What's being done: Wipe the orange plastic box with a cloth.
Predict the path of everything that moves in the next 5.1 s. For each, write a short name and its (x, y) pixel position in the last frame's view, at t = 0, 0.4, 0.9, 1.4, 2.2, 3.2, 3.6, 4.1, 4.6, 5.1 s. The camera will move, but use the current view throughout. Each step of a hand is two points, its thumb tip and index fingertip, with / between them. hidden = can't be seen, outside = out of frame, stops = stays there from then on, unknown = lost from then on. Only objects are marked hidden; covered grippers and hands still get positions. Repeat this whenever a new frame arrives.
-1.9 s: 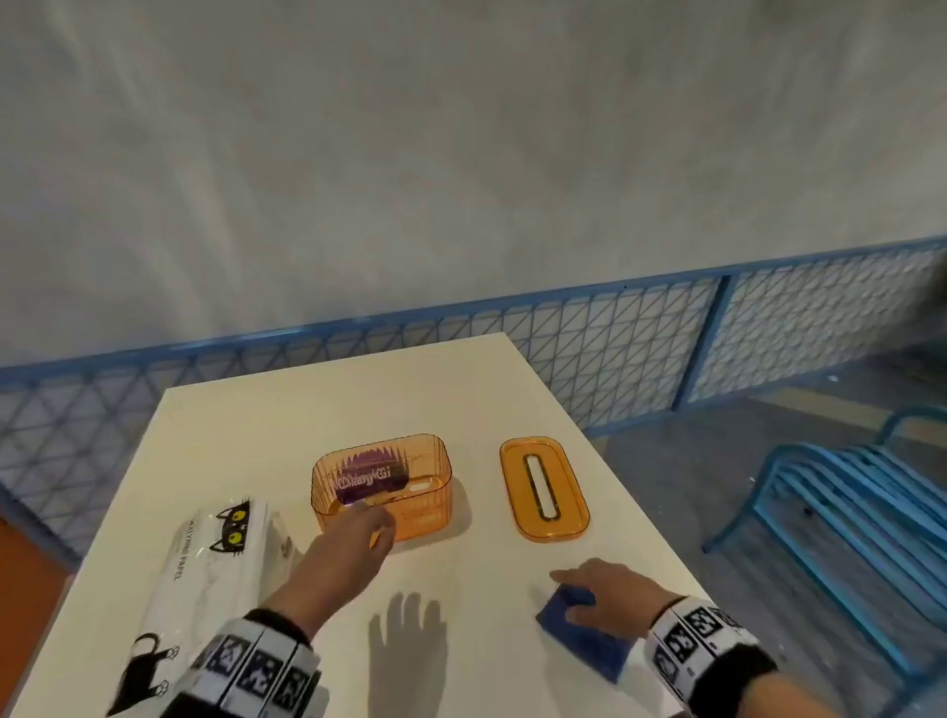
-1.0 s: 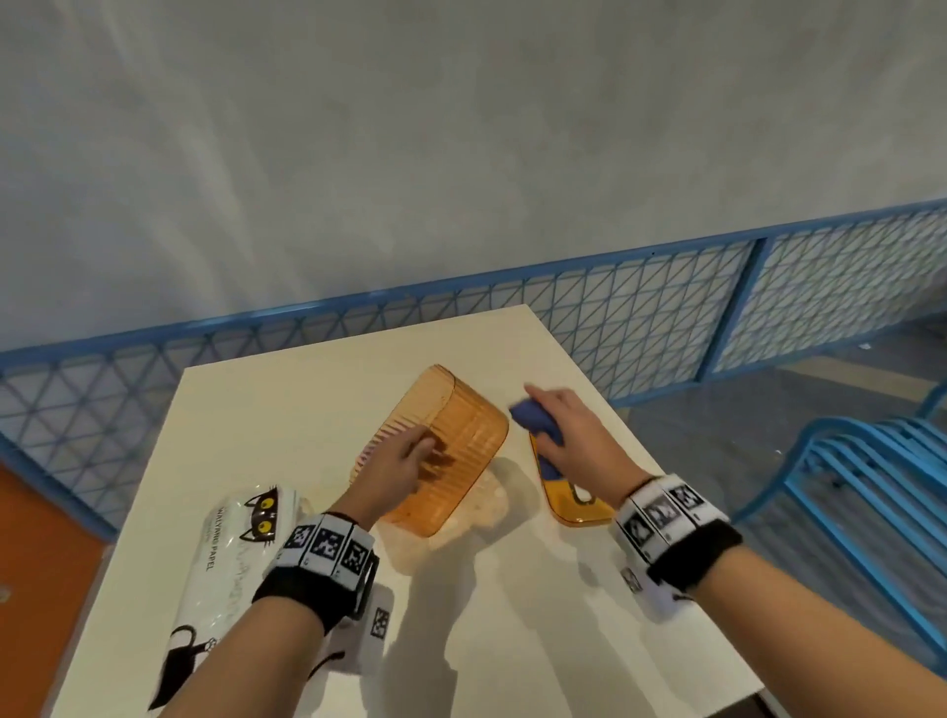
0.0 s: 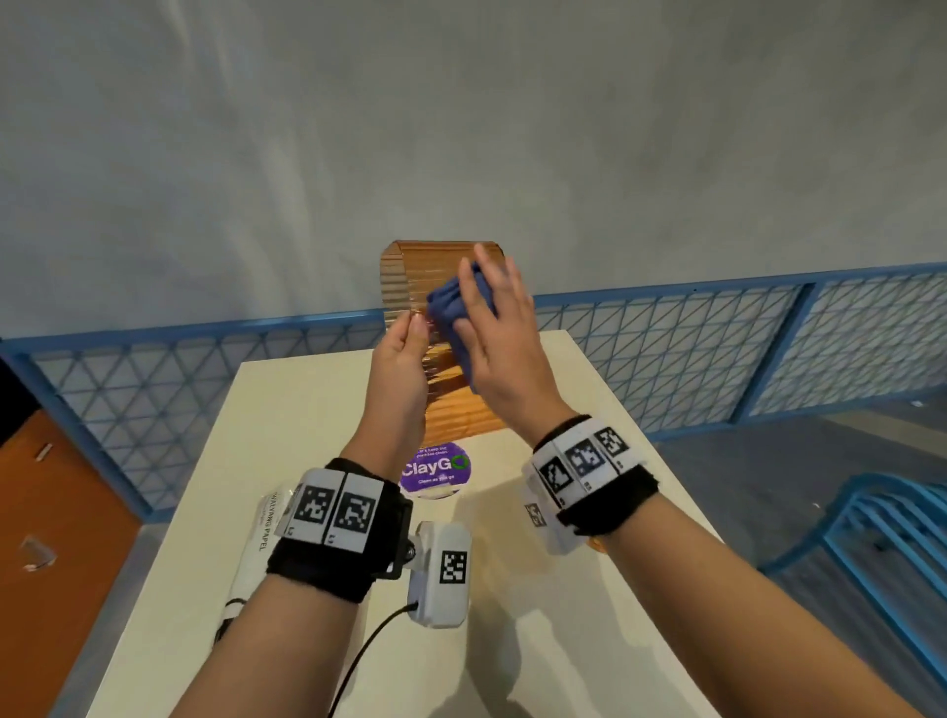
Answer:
orange ribbed plastic box: (441, 338) (462, 362) (471, 487) (466, 504) (436, 486) (450, 476) (466, 470) (441, 469) (470, 454) (493, 477)
blue cloth: (454, 314) (473, 395) (472, 400) (453, 422) (456, 526) (456, 424) (445, 366) (413, 493) (425, 452) (486, 409)
left hand: (417, 312)/(439, 297) (435, 357)/(462, 343) (452, 422)/(476, 391) (420, 426)/(470, 435) (386, 454)/(447, 457) (460, 458)/(451, 422) (469, 477)/(458, 418) (387, 443)/(428, 436) (447, 468)/(440, 424) (455, 480)/(466, 469)
right hand: (459, 315)/(460, 259) (468, 407)/(468, 366) (461, 381)/(446, 354) (437, 391)/(427, 381) (459, 540)/(437, 502) (438, 438)/(442, 369) (445, 360)/(432, 327) (428, 508)/(389, 471) (431, 454)/(402, 406) (483, 396)/(458, 394)

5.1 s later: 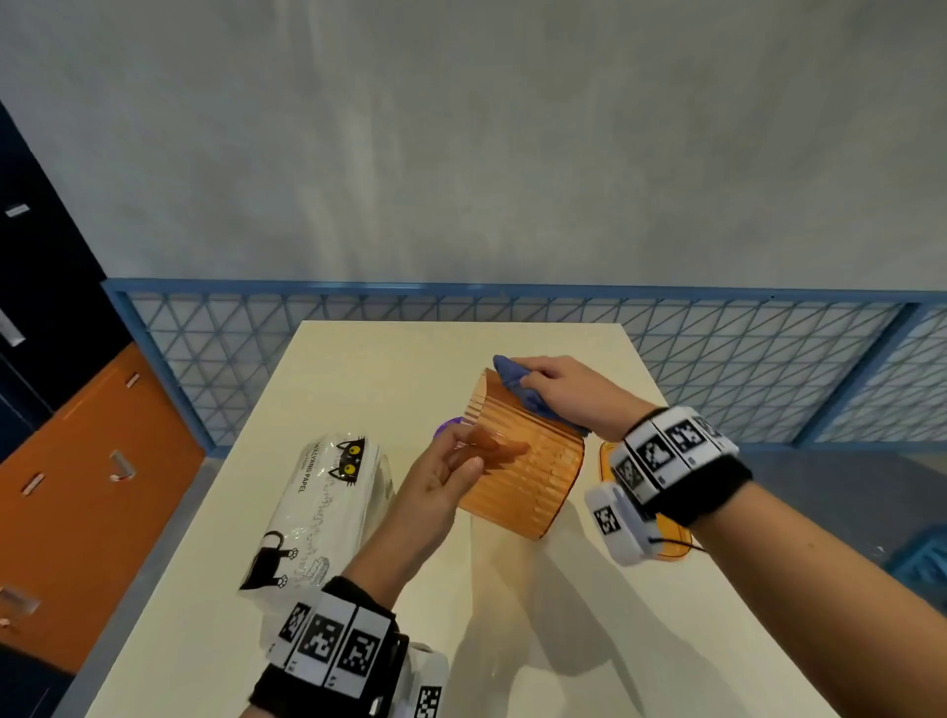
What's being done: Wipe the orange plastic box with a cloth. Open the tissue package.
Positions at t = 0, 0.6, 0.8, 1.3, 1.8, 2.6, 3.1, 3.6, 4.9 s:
orange ribbed plastic box: (521, 456) (511, 497) (513, 475) (510, 501) stops
blue cloth: (522, 388) (590, 458) (600, 544) (612, 592) (587, 597) stops
cat-print plastic tissue package: (318, 515) (318, 515) (318, 515) (318, 515) (318, 515) (324, 529) (263, 532) stops
left hand: (484, 453)/(496, 444) (486, 482)/(494, 488) (467, 508)/(486, 518) (467, 516)/(482, 513) (455, 511)/(450, 469) (294, 576)/(306, 536) (222, 575)/(241, 573) (202, 550)/(230, 561) (237, 499)/(246, 492)
right hand: (522, 376)/(498, 371) (591, 463)/(586, 453) (596, 544)/(583, 518) (609, 589)/(614, 543) (580, 507)/(585, 522) (386, 495)/(392, 517) (405, 513)/(405, 526) (410, 516)/(410, 528) (414, 517)/(415, 533)

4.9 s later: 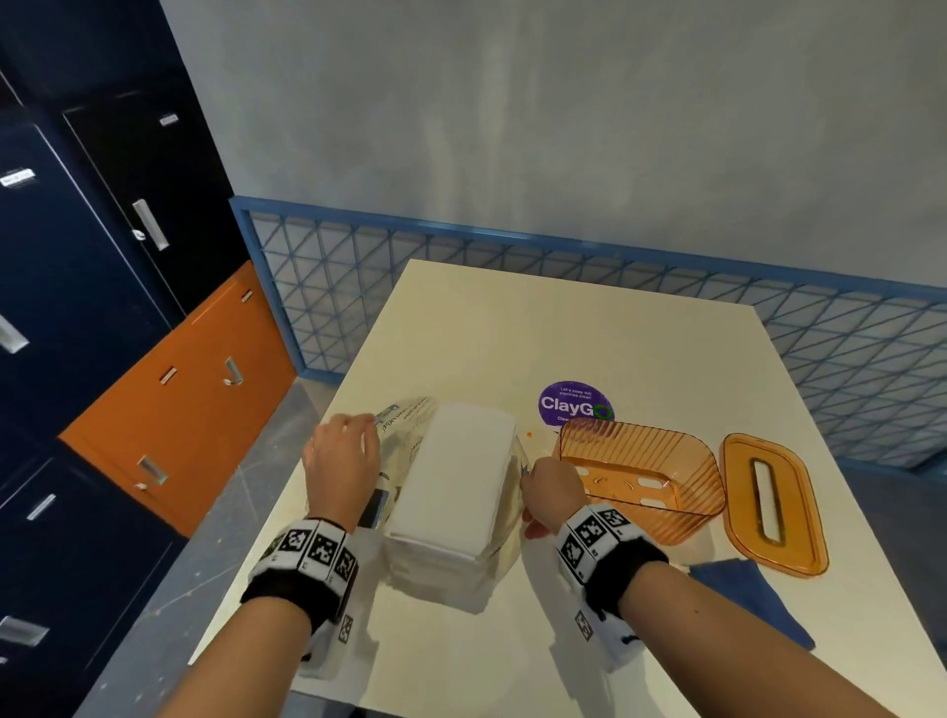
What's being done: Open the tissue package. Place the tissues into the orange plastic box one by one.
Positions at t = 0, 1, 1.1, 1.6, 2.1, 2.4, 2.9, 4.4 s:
orange ribbed plastic box: (642, 477) (634, 495) (631, 501) (646, 505) stops
cat-print plastic tissue package: (388, 466) (375, 487) stops
white folded tissues: hidden hidden hidden hidden (461, 438) (514, 407) (600, 431) (437, 464)
left hand: (367, 426)/(371, 421) (485, 462)/(473, 452) (473, 471)/(473, 451) (501, 472)/(467, 464) (466, 471)/(464, 459) (470, 437)/(479, 421) (556, 440)/(525, 387) (398, 483)/(384, 439)
right hand: (529, 476)/(525, 491) (707, 497)/(694, 496) (701, 496)/(689, 499) (694, 497)/(686, 500) (693, 501)/(688, 500) (676, 421)/(689, 411) (628, 420)/(611, 404) (501, 454)/(489, 425)

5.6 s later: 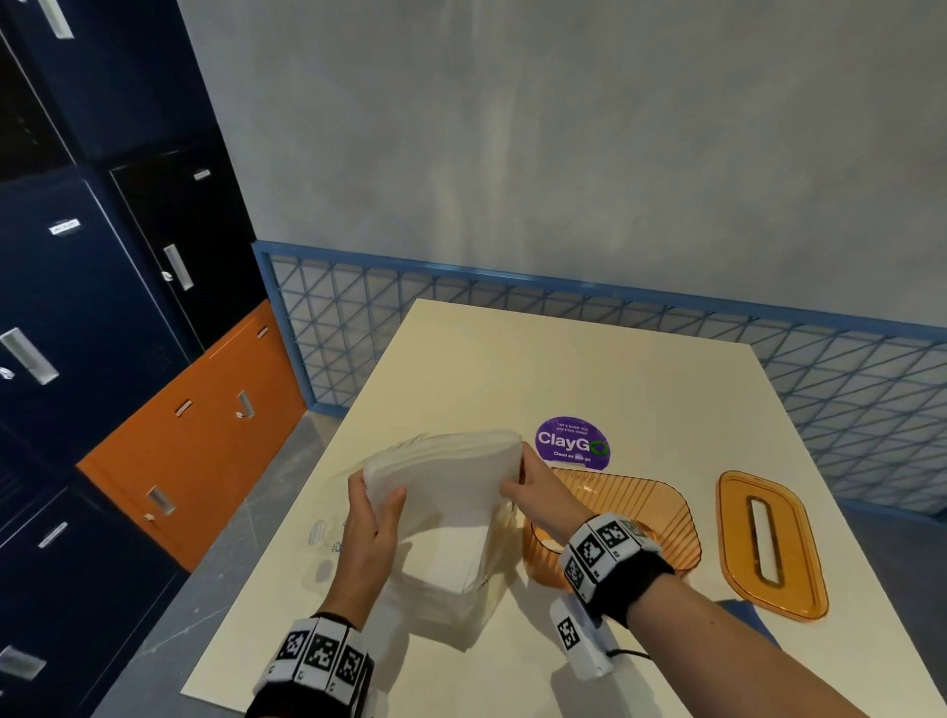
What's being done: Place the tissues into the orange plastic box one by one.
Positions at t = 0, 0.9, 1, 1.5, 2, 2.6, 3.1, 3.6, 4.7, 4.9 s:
white folded tissues: (442, 477) (622, 496) (618, 508) (597, 530) (602, 536) stops
left hand: (399, 484)/(386, 462) (536, 474)/(543, 484) (536, 490)/(557, 495) (538, 510)/(543, 482) (568, 522)/(572, 509) (569, 528)/(570, 517) (504, 472)/(503, 455) (480, 492)/(460, 489) (465, 496)/(460, 473) (449, 488)/(452, 477)
right hand: (503, 486)/(493, 449) (674, 513)/(660, 483) (674, 526)/(657, 496) (641, 521)/(649, 536) (636, 516)/(627, 504) (640, 554)/(625, 518) (677, 496)/(675, 475) (682, 517)/(674, 485) (682, 519)/(675, 483) (671, 495)/(676, 465)

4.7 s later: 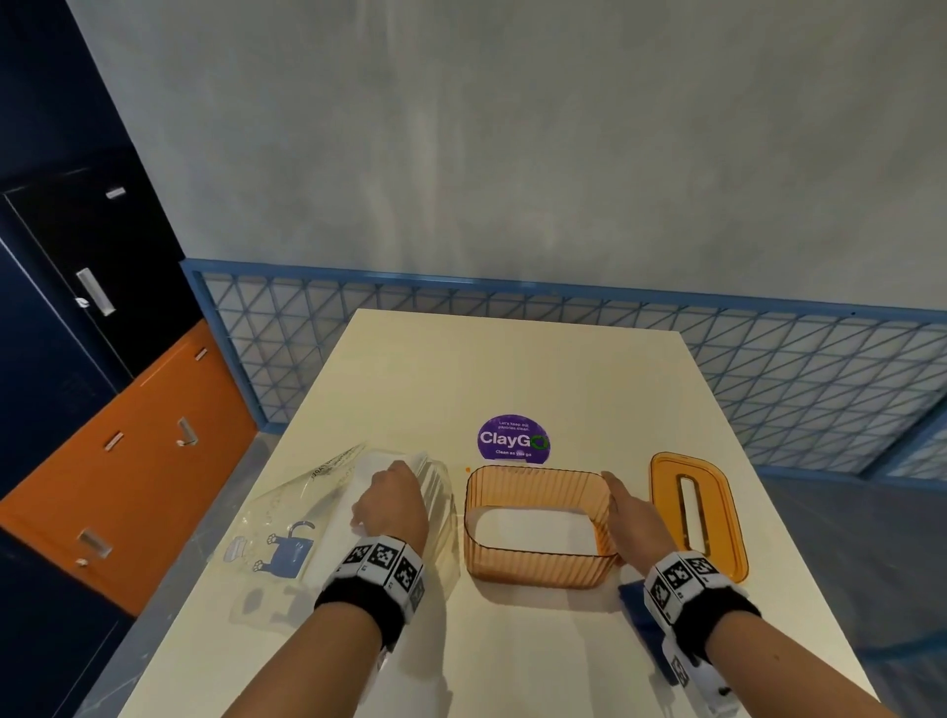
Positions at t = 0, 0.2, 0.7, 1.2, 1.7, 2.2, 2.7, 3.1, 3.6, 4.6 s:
white folded tissues: (388, 471) (382, 470) (408, 443) (353, 460) (371, 499) (421, 455) (543, 512) (543, 525) (542, 531) (535, 530)
left hand: (399, 504)/(395, 482) (380, 498)/(385, 486) (388, 494)/(369, 447) (307, 485)/(301, 456) (312, 515)/(310, 493) (362, 459)/(362, 466) (475, 489)/(483, 470) (489, 502)/(497, 479) (509, 535)/(526, 526) (428, 508)/(401, 490)
right hand: (610, 503)/(604, 470) (597, 482)/(603, 452) (411, 445)/(403, 432) (403, 446)/(396, 424) (431, 488)/(416, 463) (477, 446)/(466, 442) (599, 513)/(595, 517) (595, 507)/(594, 500) (573, 540)/(562, 512) (598, 487)/(603, 478)

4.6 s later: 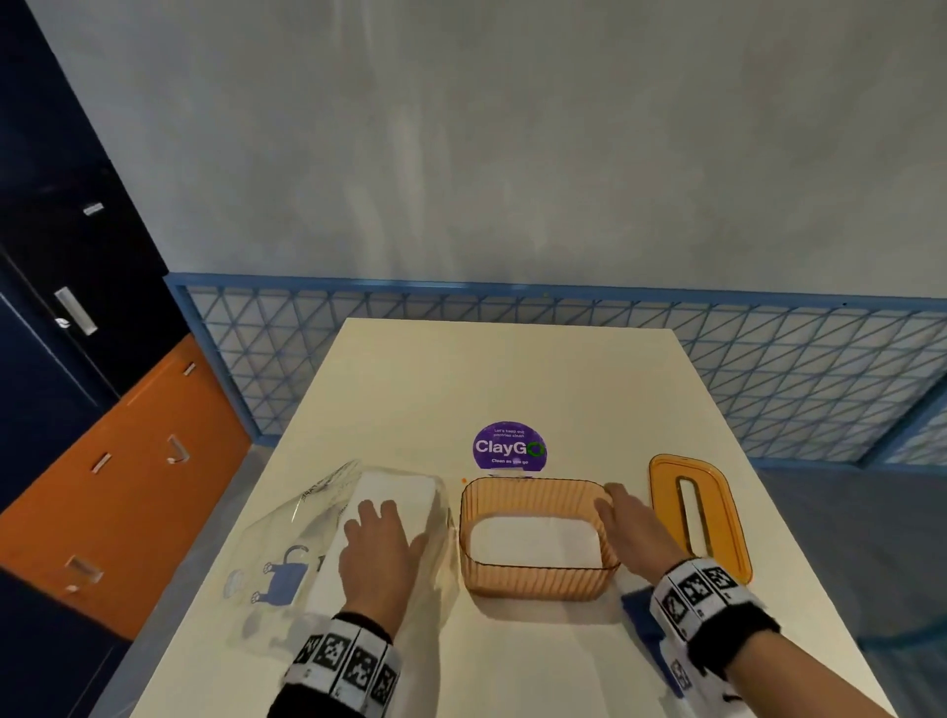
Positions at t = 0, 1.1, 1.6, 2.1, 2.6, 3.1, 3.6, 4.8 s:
white folded tissues: hidden hidden hidden (380, 514) (374, 506) (413, 465) (353, 479) (510, 495)
left hand: (423, 526)/(395, 507) (401, 517)/(397, 516) (387, 551)/(386, 527) (403, 562)/(384, 506) (378, 535)/(379, 515) (397, 526)/(385, 467) (299, 514)/(291, 474) (431, 477)/(429, 475)
right hand: (597, 496)/(601, 485) (607, 512)/(604, 508) (609, 513)/(606, 515) (609, 516)/(607, 512) (598, 488)/(609, 482) (419, 452)/(419, 435) (404, 461)/(393, 439) (555, 490)/(550, 476)

